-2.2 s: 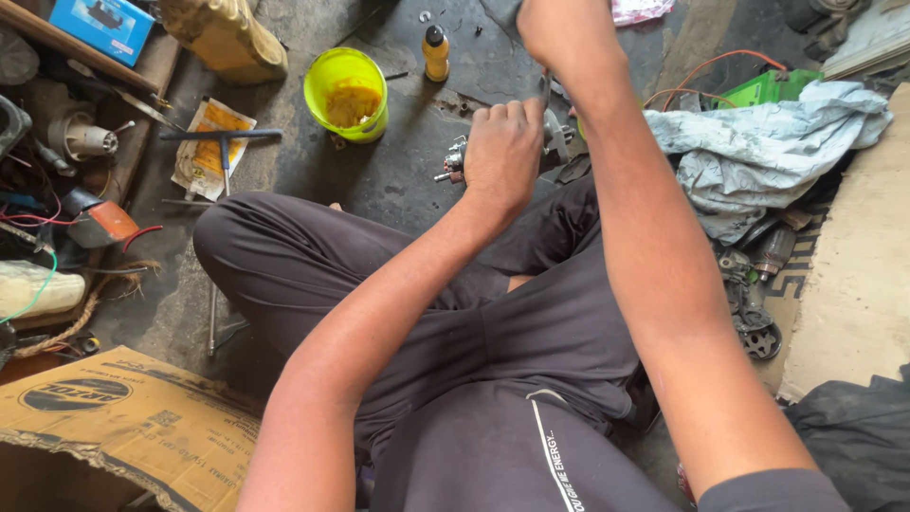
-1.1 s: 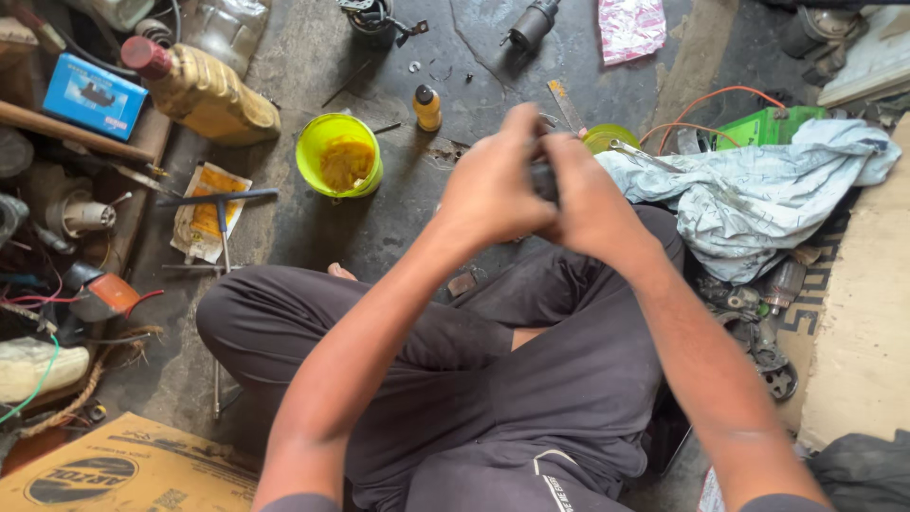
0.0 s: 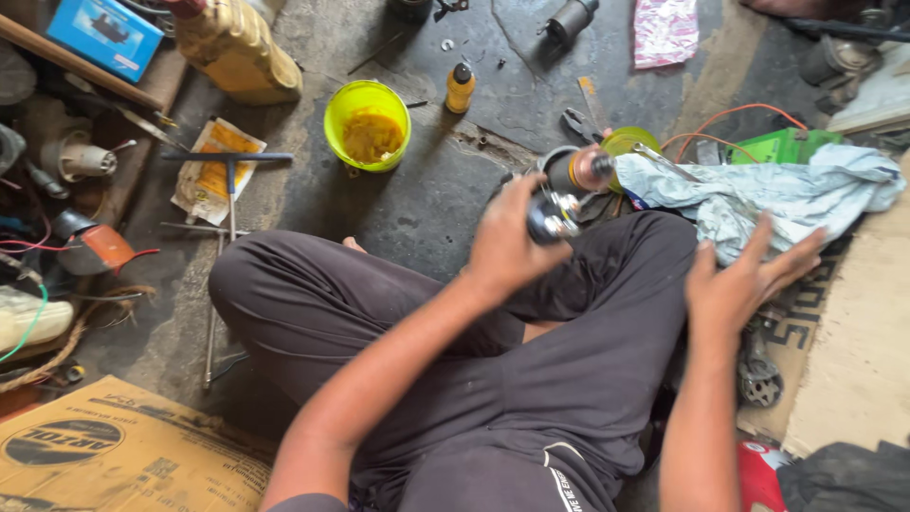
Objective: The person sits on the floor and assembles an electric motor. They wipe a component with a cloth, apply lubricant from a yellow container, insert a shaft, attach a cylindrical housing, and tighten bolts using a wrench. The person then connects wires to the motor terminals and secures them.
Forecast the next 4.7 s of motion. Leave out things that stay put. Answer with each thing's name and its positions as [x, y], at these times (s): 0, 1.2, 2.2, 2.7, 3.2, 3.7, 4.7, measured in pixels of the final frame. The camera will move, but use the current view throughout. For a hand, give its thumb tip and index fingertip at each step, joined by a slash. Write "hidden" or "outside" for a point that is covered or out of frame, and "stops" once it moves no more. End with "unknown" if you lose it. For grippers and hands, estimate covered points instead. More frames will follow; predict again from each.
black solenoid with terminal studs: [549, 218] [531, 179] stops
cylindrical motor housing with brush plate and lead wire: [409, 7] hidden [613, 371] [465, 261] [431, 214] [444, 222] [444, 222]
yellow-green grease tub: [367, 125] [367, 125] [386, 39] [375, 49] [375, 49] hidden hidden
left hand: [566, 247]/[543, 175] [278, 41]/[243, 19] [322, 83]/[369, 76] [388, 174]/[390, 168] [415, 211]/[414, 183] [421, 205]/[405, 182] [458, 225]/[466, 233]

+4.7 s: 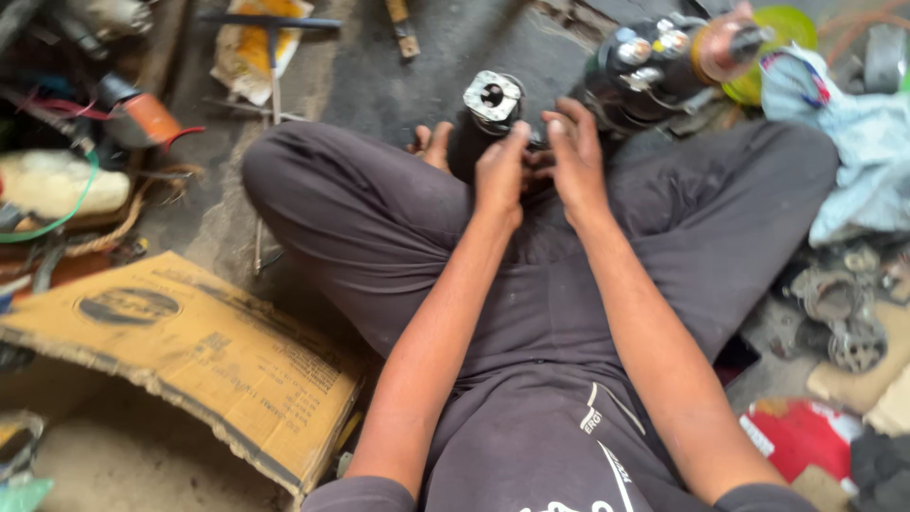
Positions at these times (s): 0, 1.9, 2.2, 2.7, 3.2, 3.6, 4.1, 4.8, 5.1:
roll of black electrical tape: hidden hidden hidden [203, 489] [650, 234] [688, 256] [691, 259] [695, 274] [683, 267]
right hand: [555, 129]/[553, 114] [420, 247]/[428, 177] [435, 202]/[421, 165] [465, 243]/[456, 188] [673, 273]/[689, 242] [684, 297]/[727, 255] [673, 298]/[721, 280] [702, 293]/[718, 275] [673, 294]/[687, 278]

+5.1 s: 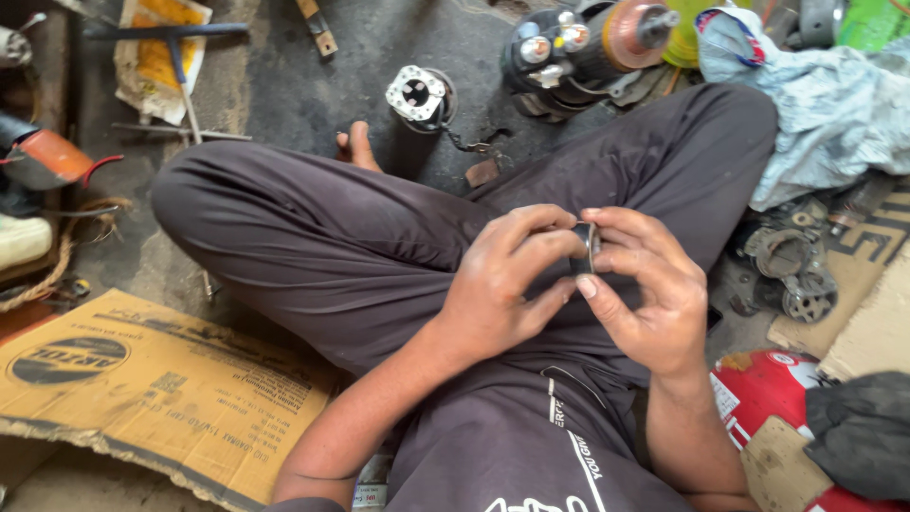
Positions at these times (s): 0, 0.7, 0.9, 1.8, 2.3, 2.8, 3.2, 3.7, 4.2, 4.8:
cylindrical motor housing with brush plate and lead wire: [419, 98] [419, 98] [419, 98] [409, 118] [390, 128] [377, 124] [392, 126] [394, 134] [388, 138] [388, 128]
roll of black electrical tape: [586, 247] [515, 164] [502, 143] hidden hidden hidden hidden hidden hidden hidden
left hand: [571, 285]/[573, 240] [464, 136]/[432, 134] [457, 128]/[441, 137] [459, 143]/[463, 126] [462, 143]/[462, 126] [445, 134]/[460, 125] [441, 131]/[461, 135] [467, 154]/[459, 133] [452, 141]/[460, 143] [453, 144]/[457, 130]
right hand: [582, 276]/[593, 258] [504, 180]/[521, 164] [487, 162]/[505, 141] [475, 159]/[481, 159] [457, 135]/[461, 127] [457, 151]/[459, 154] [477, 142]/[470, 140] [465, 167]/[466, 166] [481, 149]/[480, 149] [486, 148]/[477, 156]

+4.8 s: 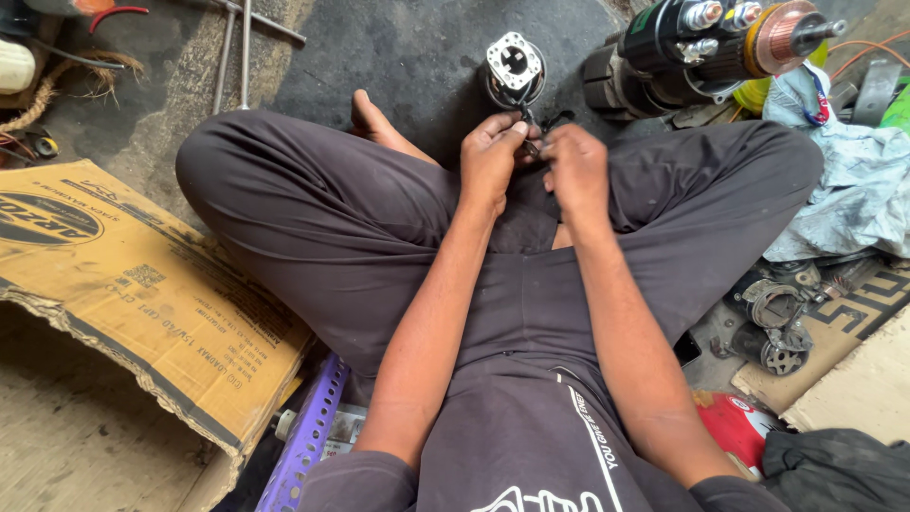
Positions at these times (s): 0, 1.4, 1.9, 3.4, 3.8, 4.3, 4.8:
cylindrical motor housing with brush plate and lead wire: [513, 71] [541, 94] [546, 86] stops
left hand: [523, 124]/[527, 113] [530, 133]/[548, 137] [541, 141]/[549, 129] [535, 129]/[549, 139] [534, 126]/[541, 136] [532, 128]/[534, 133] [537, 142]/[538, 132]
right hand: [558, 138]/[546, 142] [577, 151]/[584, 135] [555, 131]/[559, 130] [586, 155]/[597, 147] [547, 161]/[561, 152] [565, 145]/[575, 147] [562, 160]/[560, 157]

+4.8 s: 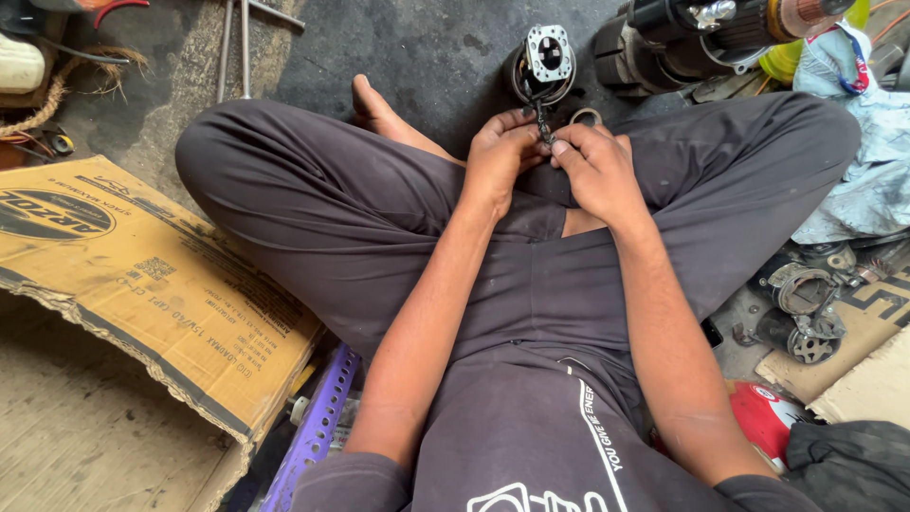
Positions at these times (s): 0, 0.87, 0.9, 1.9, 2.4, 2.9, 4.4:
black solenoid with terminal studs: [694, 11] [694, 11] [694, 11] [694, 11] [694, 11] [694, 11] outside
starter motor drive housing with copper armature: [775, 20] [775, 20] [775, 20] [775, 20] [775, 20] [775, 20] [726, 39]
cylindrical motor housing with brush plate and lead wire: [546, 64] [544, 67] [544, 66] [544, 69] [539, 69] [533, 72] outside
left hand: [532, 127]/[534, 116] [517, 108]/[541, 115] [519, 107]/[539, 116] [526, 111]/[542, 114] [504, 95]/[497, 64] [496, 78]/[504, 36] [681, 39]/outside
right hand: [557, 145]/[555, 142] [541, 159]/[549, 154] [542, 159]/[548, 154] [541, 160]/[546, 153] [570, 128]/[580, 102] [541, 131]/[568, 40] outside

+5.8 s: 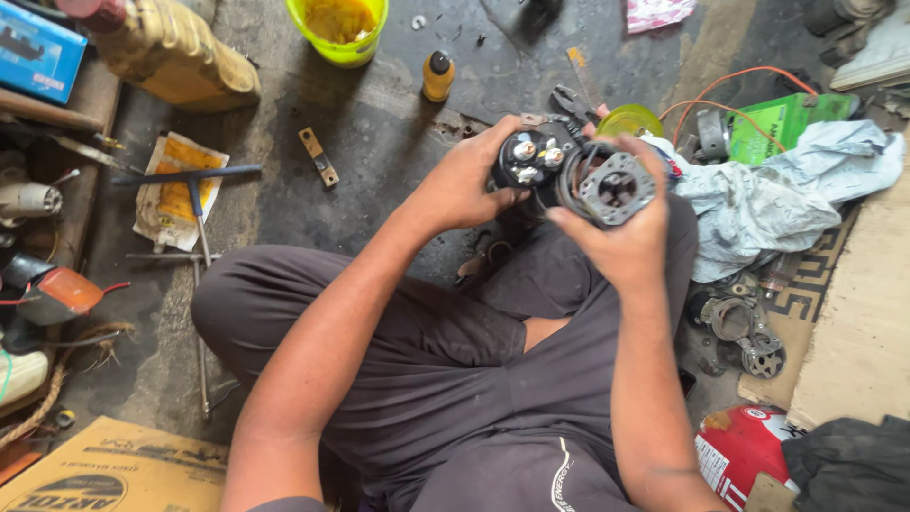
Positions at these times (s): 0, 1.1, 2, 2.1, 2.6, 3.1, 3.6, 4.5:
black solenoid with terminal studs: [529, 159] [555, 148] [543, 170] [532, 186] [402, 228] [406, 200] [401, 233] [370, 243]
starter motor drive housing with copper armature: [562, 146] [574, 188] [577, 212] [570, 225] [451, 242] [445, 207] [435, 219] hidden
cylindrical motor housing with brush plate and lead wire: [604, 185] [607, 187] [610, 200] [609, 215] [469, 225] [458, 185] [449, 204] [393, 245]
left hand: [523, 196]/[534, 121] [517, 194]/[527, 133] [527, 205]/[532, 155] [522, 212]/[523, 161] [430, 247]/[411, 207] [424, 218]/[403, 179] [416, 249]/[368, 196] [421, 274]/[379, 216]
right hand: [549, 218]/[624, 139] [549, 218]/[641, 144] [523, 220]/[569, 178] [517, 230]/[564, 184] [469, 261]/[491, 186] [453, 213]/[469, 148] [454, 235]/[460, 161] [420, 262]/[411, 240]

